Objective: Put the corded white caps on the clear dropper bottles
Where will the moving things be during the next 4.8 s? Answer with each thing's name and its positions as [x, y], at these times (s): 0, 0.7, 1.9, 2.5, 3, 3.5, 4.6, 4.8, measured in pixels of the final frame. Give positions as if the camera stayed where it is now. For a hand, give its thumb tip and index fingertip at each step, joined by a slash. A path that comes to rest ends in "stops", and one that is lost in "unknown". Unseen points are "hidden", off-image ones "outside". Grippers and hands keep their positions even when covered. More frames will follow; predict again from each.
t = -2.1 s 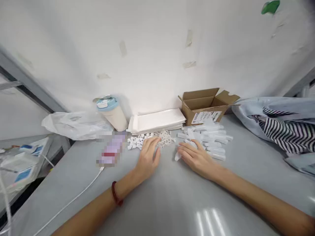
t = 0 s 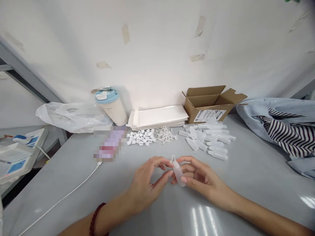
clear dropper bottle: [179, 174] [180, 175] [125, 163] [119, 162] [116, 163] hidden [119, 162] [119, 162]
corded white cap: [175, 163] [177, 163] [124, 153] [121, 154] [120, 154] hidden [120, 151] [120, 151]
left hand: [169, 171]/[170, 165] [179, 186]/[180, 170] [125, 171]/[128, 155] [118, 169]/[125, 155] [117, 169]/[124, 154] [125, 152]/[130, 143] [166, 151]/[168, 137] [165, 151]/[166, 134]
right hand: [182, 178]/[176, 164] [183, 179]/[175, 166] [181, 167]/[177, 162] [181, 168]/[176, 164] [180, 167]/[176, 164] [185, 157]/[182, 153] [189, 149]/[187, 152] [189, 151]/[187, 154]

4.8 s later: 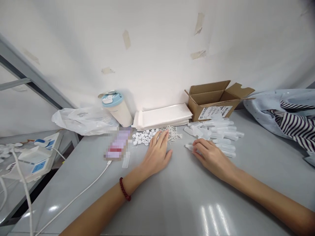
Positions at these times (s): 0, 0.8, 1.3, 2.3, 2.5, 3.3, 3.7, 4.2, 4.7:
clear dropper bottle: [190, 147] [189, 154] [191, 157] [191, 162] [190, 164] [187, 167] [186, 166] [186, 169] [145, 166]
corded white cap: hidden [181, 147] [184, 151] [187, 151] [187, 153] [185, 157] [185, 155] [185, 158] [146, 155]
left hand: [170, 150]/[171, 133] [173, 159]/[182, 148] [175, 164]/[187, 155] [178, 171]/[191, 163] [187, 176]/[190, 158] [185, 172]/[190, 161] [185, 173]/[191, 162] [186, 176]/[190, 162] [143, 169]/[149, 157]
right hand: [195, 149]/[193, 152] [195, 159]/[188, 144] [194, 159]/[184, 151] [192, 159]/[183, 150] [191, 160]/[181, 153] [189, 168]/[177, 157] [187, 168]/[176, 161] [188, 169]/[174, 164] [185, 170]/[176, 161]

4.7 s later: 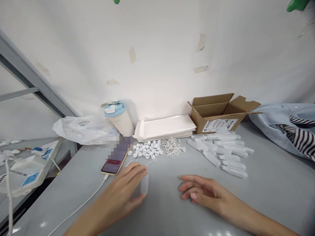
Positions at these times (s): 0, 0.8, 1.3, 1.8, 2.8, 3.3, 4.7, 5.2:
clear dropper bottle: [145, 184] [126, 178] stops
corded white cap: [146, 171] [131, 168] [130, 167] [130, 167] [130, 167] [130, 167] [130, 167] hidden
clear dropper bottle: hidden hidden hidden hidden [206, 157] [202, 167] [198, 175] [198, 184]
corded white cap: hidden hidden hidden hidden hidden hidden [183, 173] [187, 178]
left hand: [143, 188]/[149, 174] [121, 181]/[135, 170] [126, 179]/[136, 160] [165, 163]/[171, 161] [165, 165]/[173, 163] [170, 170]/[174, 153] [174, 183]/[186, 175] [178, 194]/[190, 187]
right hand: [191, 193]/[179, 179] [190, 193]/[178, 183] [189, 193]/[179, 182] [207, 161]/[198, 153] [209, 159]/[199, 156] [204, 168]/[196, 163] [196, 178]/[206, 178] [194, 188]/[197, 182]

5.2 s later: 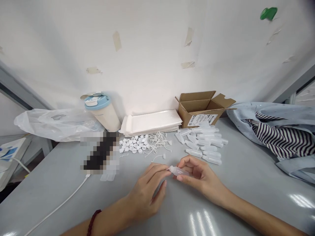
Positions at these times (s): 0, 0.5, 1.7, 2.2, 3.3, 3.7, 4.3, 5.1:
clear dropper bottle: [181, 172] [178, 180] [175, 182] [173, 186] [115, 169] stops
corded white cap: [171, 168] [170, 179] [174, 170] [173, 172] [118, 159] [119, 161] stops
clear dropper bottle: [194, 153] [194, 153] [194, 153] [194, 153] [194, 153] [194, 153] [194, 153] [187, 158]
left hand: [162, 183]/[173, 176] [168, 182]/[173, 179] [169, 185]/[177, 174] [171, 188]/[180, 175] [115, 176]/[122, 160] [114, 176]/[122, 161] [154, 168]/[160, 161] [156, 162]/[164, 162]
right hand: [177, 176]/[180, 171] [176, 187]/[168, 170] [171, 186]/[164, 174] [176, 183]/[164, 178] [172, 183]/[166, 180] [171, 184]/[166, 182] [180, 163]/[175, 160] [189, 159]/[183, 159]

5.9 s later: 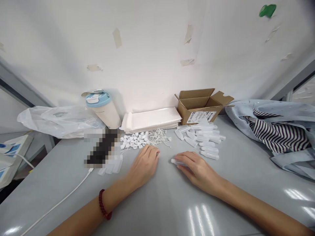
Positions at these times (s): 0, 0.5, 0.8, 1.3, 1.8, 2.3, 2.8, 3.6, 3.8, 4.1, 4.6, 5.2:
clear dropper bottle: [178, 162] [177, 163] [177, 169] [177, 171] [178, 173] [178, 173] [177, 175] [176, 176] [173, 176] [174, 174] [174, 175] [171, 179]
corded white cap: [159, 155] [163, 160] [170, 168] [169, 170] [170, 171] [171, 170] [172, 165] [173, 165] [172, 165] [173, 165] [174, 165] [170, 167]
left hand: [156, 155]/[160, 157] [161, 162]/[166, 159] [166, 169]/[167, 171] [171, 173]/[173, 169] [173, 174]/[169, 172] [170, 171]/[170, 170] [165, 169]/[160, 153] [174, 184]/[176, 169] [171, 179]/[176, 171] [171, 178]/[176, 173] [173, 180]/[178, 172] [169, 181]/[176, 170]
right hand: [179, 164]/[172, 161] [179, 165]/[172, 162] [177, 172]/[169, 168] [177, 175]/[170, 166] [175, 178]/[167, 169] [176, 178]/[170, 170] [174, 171]/[172, 170] [177, 169]/[168, 170] [175, 172]/[167, 162] [174, 170]/[169, 164] [173, 174]/[165, 165] [173, 180]/[162, 167]

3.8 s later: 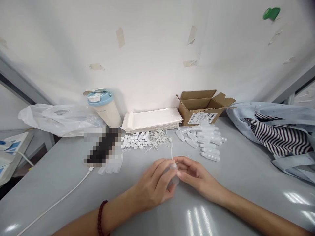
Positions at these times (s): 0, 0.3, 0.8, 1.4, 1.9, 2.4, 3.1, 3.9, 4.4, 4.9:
clear dropper bottle: [175, 176] [175, 175] [175, 176] [172, 180] [127, 170] [124, 165] stops
corded white cap: [173, 165] [174, 166] [175, 166] [171, 167] [129, 160] [127, 156] stops
clear dropper bottle: hidden hidden hidden [180, 136] [180, 136] [180, 136] [180, 136] [180, 136] [180, 139] [189, 163]
left hand: [172, 180]/[178, 172] [172, 179]/[177, 173] [174, 181]/[179, 173] [170, 182]/[177, 171] [126, 174]/[134, 163] [123, 172]/[130, 159] [141, 154]/[145, 151] [150, 157]/[158, 153] [149, 158]/[157, 156] [150, 155]/[155, 154]
right hand: [176, 173]/[168, 163] [175, 171]/[170, 165] [175, 174]/[166, 166] [174, 181]/[163, 167] [175, 172]/[169, 168] [178, 168]/[173, 166] [181, 159]/[176, 156] [178, 152]/[177, 142] [183, 147]/[180, 144] [187, 161]/[187, 163]

